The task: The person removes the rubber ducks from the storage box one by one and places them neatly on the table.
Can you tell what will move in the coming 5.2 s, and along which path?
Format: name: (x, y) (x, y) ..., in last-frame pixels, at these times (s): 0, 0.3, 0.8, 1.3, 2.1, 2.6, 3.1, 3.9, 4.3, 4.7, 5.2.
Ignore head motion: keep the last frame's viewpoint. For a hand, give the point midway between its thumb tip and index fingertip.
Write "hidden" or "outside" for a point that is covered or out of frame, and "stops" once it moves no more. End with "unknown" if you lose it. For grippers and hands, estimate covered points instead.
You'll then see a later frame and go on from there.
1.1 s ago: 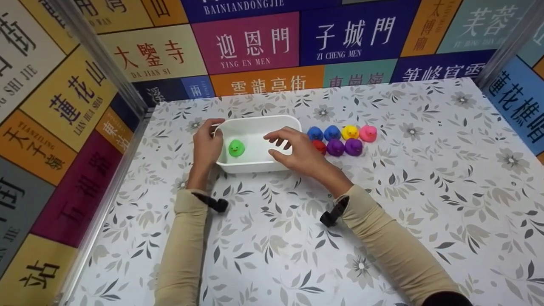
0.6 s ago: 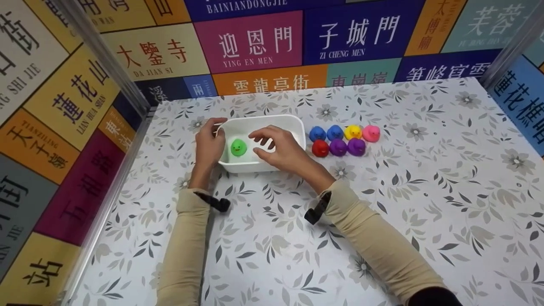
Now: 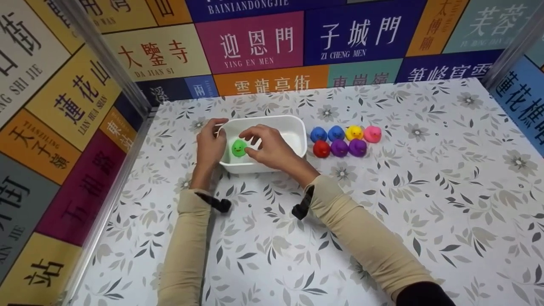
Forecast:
green rubber duck: (240, 148) (240, 148) (239, 148) (242, 147) (243, 138) (242, 127) (266, 123) (304, 125) (322, 126) (341, 127) (358, 128)
right hand: (249, 140) (246, 141) (238, 145) (241, 144) (243, 136) (246, 127) (270, 123) (309, 123) (327, 124) (345, 124) (365, 122)

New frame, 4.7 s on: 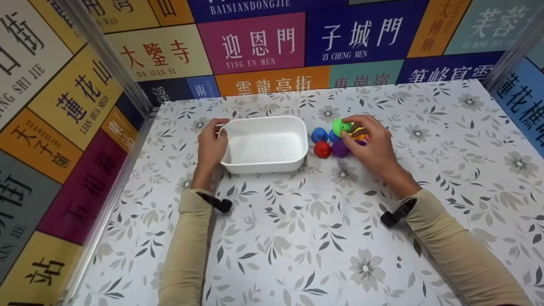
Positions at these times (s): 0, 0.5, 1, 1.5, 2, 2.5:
green rubber duck: (342, 128) (359, 129) (370, 134) (377, 140) (378, 146) (377, 148)
right hand: (347, 124) (366, 123) (377, 128) (382, 133) (383, 139) (384, 145)

